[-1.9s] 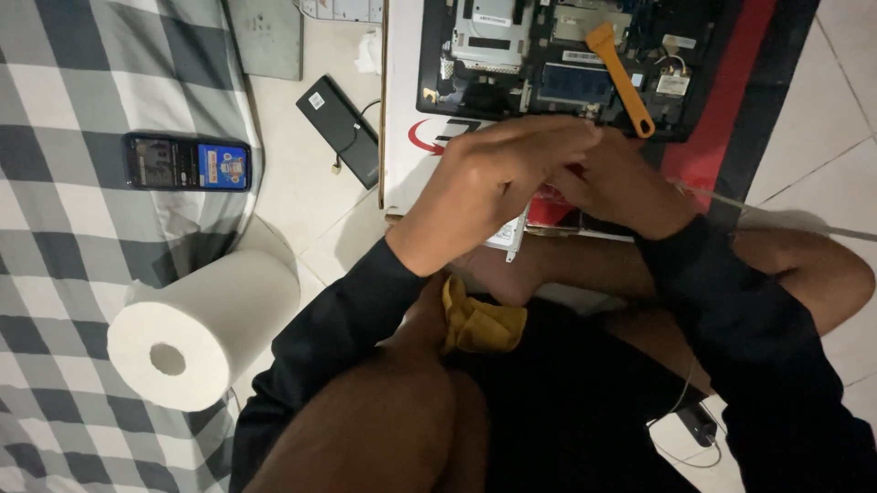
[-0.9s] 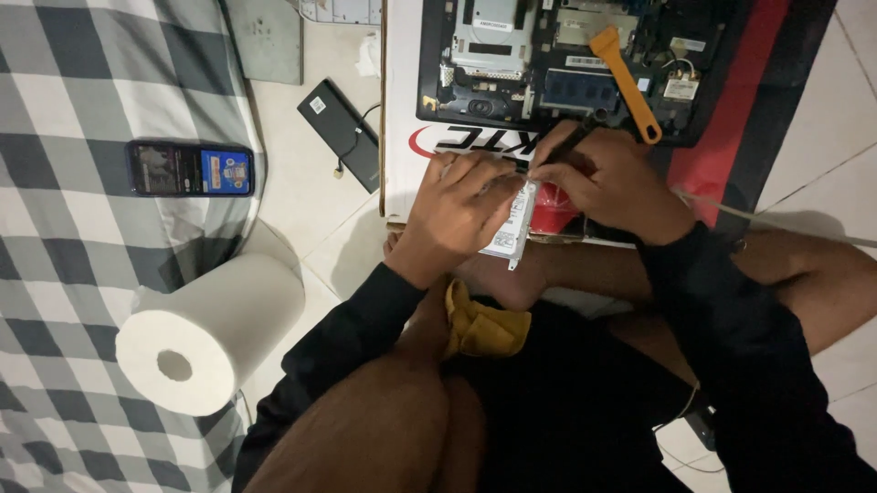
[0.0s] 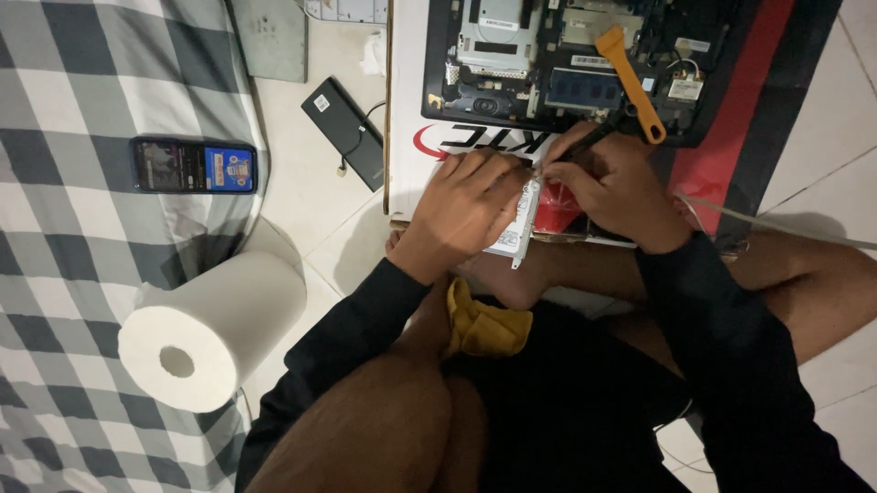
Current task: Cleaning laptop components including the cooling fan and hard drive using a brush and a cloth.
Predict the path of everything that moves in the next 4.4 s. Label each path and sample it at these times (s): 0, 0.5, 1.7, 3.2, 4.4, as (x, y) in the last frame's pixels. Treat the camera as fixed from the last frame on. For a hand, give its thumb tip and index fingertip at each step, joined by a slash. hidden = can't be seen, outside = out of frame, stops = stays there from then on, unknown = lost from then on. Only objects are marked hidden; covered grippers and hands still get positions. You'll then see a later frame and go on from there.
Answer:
black precision screwdriver: (586, 141) (605, 141) (624, 136) (605, 150) (607, 138)
left hand: (523, 189)/(520, 184) (523, 189)/(519, 181) (514, 190)/(531, 178) (515, 200)/(520, 182) (527, 222)/(528, 172)
right hand: (546, 172)/(548, 166) (553, 164)/(559, 159) (571, 149)/(580, 150) (550, 163)/(558, 161) (549, 156)/(555, 153)

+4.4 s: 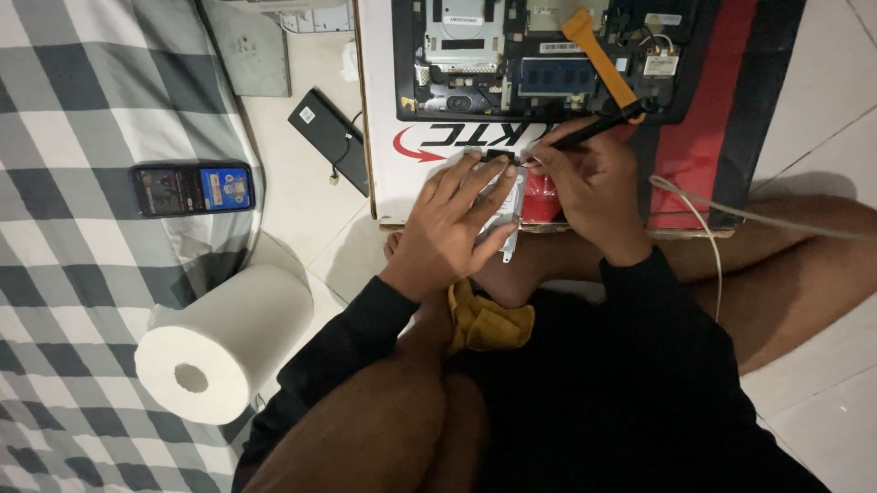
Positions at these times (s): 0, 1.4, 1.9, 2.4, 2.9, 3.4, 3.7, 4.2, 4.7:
black precision screwdriver: (596, 129) (585, 139) (585, 138) (560, 143) (542, 139) hidden hidden hidden hidden
silver laptop hard drive: (503, 212) (498, 215) (498, 215) (499, 217) (495, 228) stops
left hand: (520, 221)/(517, 170) (516, 219)/(512, 171) (516, 220)/(512, 171) (518, 219)/(513, 174) (503, 210)/(506, 177) (532, 153)/(557, 125) (528, 166)/(550, 147) (532, 166)/(535, 137) (538, 164)/(543, 132)
right hand: (538, 152)/(544, 148) (531, 158)/(536, 157) (530, 160)/(538, 156) (524, 165)/(526, 162) (510, 173)/(524, 160) (532, 170)/(534, 153) (541, 156)/(536, 161) (530, 168)/(515, 155) (521, 170)/(522, 152)

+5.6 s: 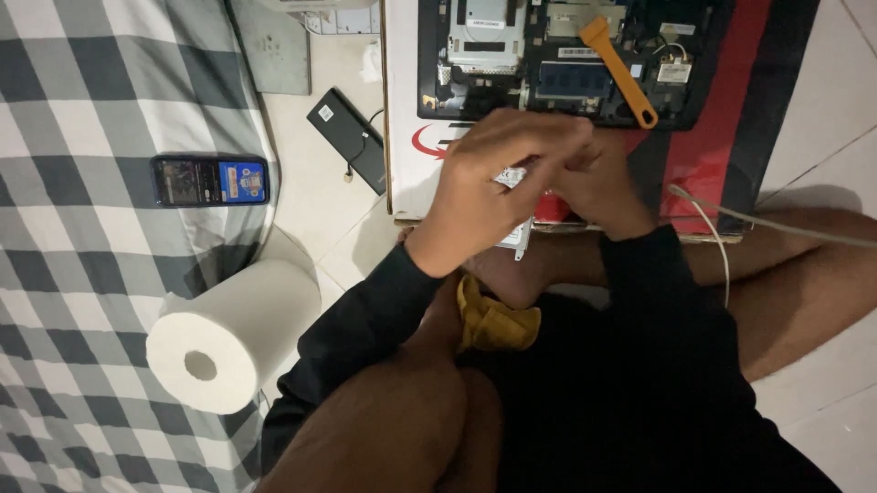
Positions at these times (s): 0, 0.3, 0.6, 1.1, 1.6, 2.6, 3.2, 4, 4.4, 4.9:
black precision screwdriver: hidden hidden hidden hidden hidden hidden (563, 167) (559, 159) (577, 158) (593, 138)
silver laptop hard drive: (513, 219) (513, 219) (513, 219) (513, 219) (513, 219) (513, 219) (513, 219) (491, 204) (499, 187) (499, 187)
left hand: (566, 163)/(581, 134) (557, 154)/(568, 129) (549, 151)/(555, 134) (560, 158)/(569, 136) (554, 154)/(571, 126) (546, 153)/(558, 129) (538, 165)/(545, 143) (500, 266)/(494, 164) (377, 73)/(385, 64) outside
right hand: (539, 173)/(537, 151) (540, 160)/(540, 143) (532, 160)/(528, 151) (533, 173)/(538, 135) (538, 163)/(538, 149) (541, 161)/(532, 155) (532, 174)/(532, 152) (560, 186)/(545, 174) (574, 173)/(559, 172) (592, 165)/(579, 152)

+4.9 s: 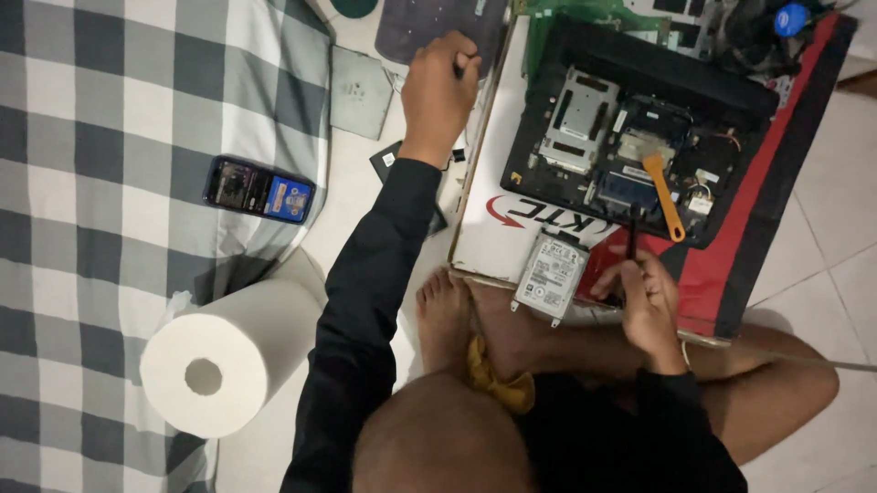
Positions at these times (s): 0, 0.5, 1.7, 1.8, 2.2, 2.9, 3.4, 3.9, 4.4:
black precision screwdriver: (632, 242) (627, 241) (749, 401) (749, 399) (801, 424) (707, 371) (700, 388) (722, 364) (730, 363)
left hand: (470, 65)/(470, 57) (491, 89)/(494, 92) (643, 307)/(645, 308) (641, 304)/(644, 308) (633, 308)/(639, 310) (604, 292)/(608, 296) (597, 297)/(599, 300) (605, 309)/(606, 306) (601, 319)/(602, 315)
right hand: (629, 264)/(616, 251) (624, 260)/(611, 247) (688, 364)/(708, 367) (689, 371)/(706, 369) (737, 392)/(740, 382) (649, 352)/(660, 350) (630, 357)/(655, 333) (646, 330)/(642, 326) (646, 347)/(643, 334)

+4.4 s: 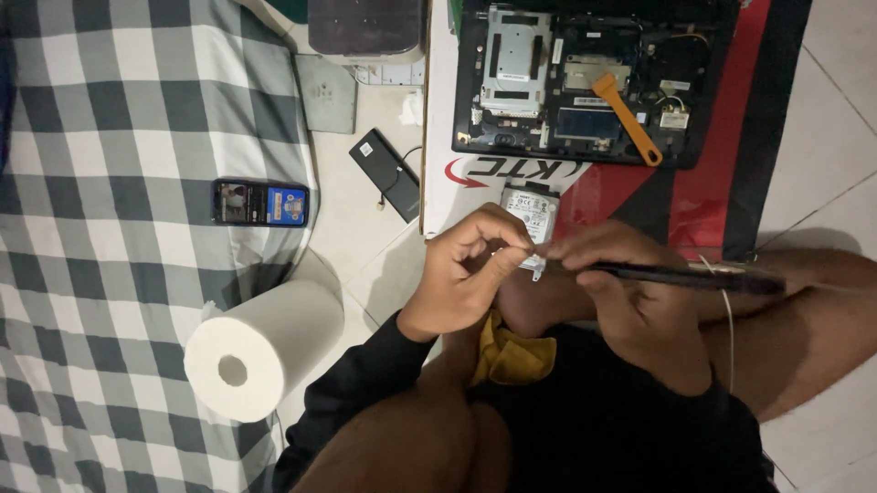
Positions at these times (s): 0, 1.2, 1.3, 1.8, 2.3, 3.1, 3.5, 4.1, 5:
black precision screwdriver: (660, 277) (512, 240) (499, 252) (438, 281) (439, 280) (484, 227) (473, 239) (465, 219) (448, 213)
left hand: (524, 254)/(524, 249) (476, 285)/(481, 277) (465, 290)/(467, 285) (433, 302)/(434, 301) (402, 293)/(402, 293) (363, 225)/(361, 223) (371, 221)/(361, 216) (400, 235)/(395, 232) (388, 232)/(379, 224)
right hand: (574, 274)/(571, 262) (543, 230)/(544, 183) (540, 220)/(530, 210) (551, 212)/(547, 215) (499, 256)/(476, 265) (512, 193)/(499, 194) (491, 196)/(471, 191) (487, 195)/(481, 195) (454, 222)/(446, 203)

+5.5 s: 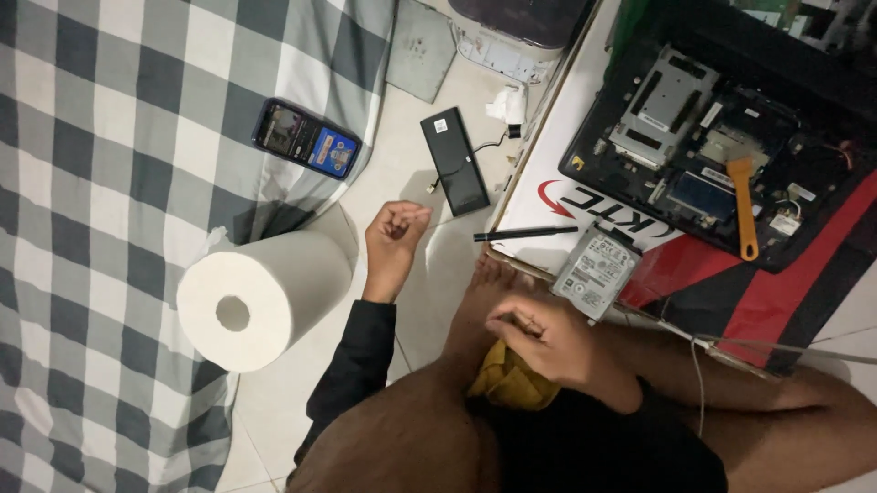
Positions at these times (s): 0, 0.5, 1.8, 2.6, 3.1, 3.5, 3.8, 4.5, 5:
black screwdriver bit case: (455, 162) (455, 162) (455, 162) (441, 168) (478, 270) (505, 312) (520, 331) (549, 307) (530, 322)
left hand: (429, 215)/(421, 206) (514, 78)/(529, 63) (476, 28)/outside (453, 142)/(419, 115) (511, 295)/(475, 264) (518, 344)/(515, 262) (518, 356)/(554, 291) (551, 343)/(575, 294) (545, 318)/(536, 324)
right hand: (493, 328)/(491, 324) (540, 330)/(532, 329) (559, 333)/(548, 321) (551, 339)/(536, 330) (537, 335)/(534, 334) (540, 339)/(544, 310) (545, 340)/(558, 348) (611, 299)/(605, 299) (635, 318)/(624, 305)

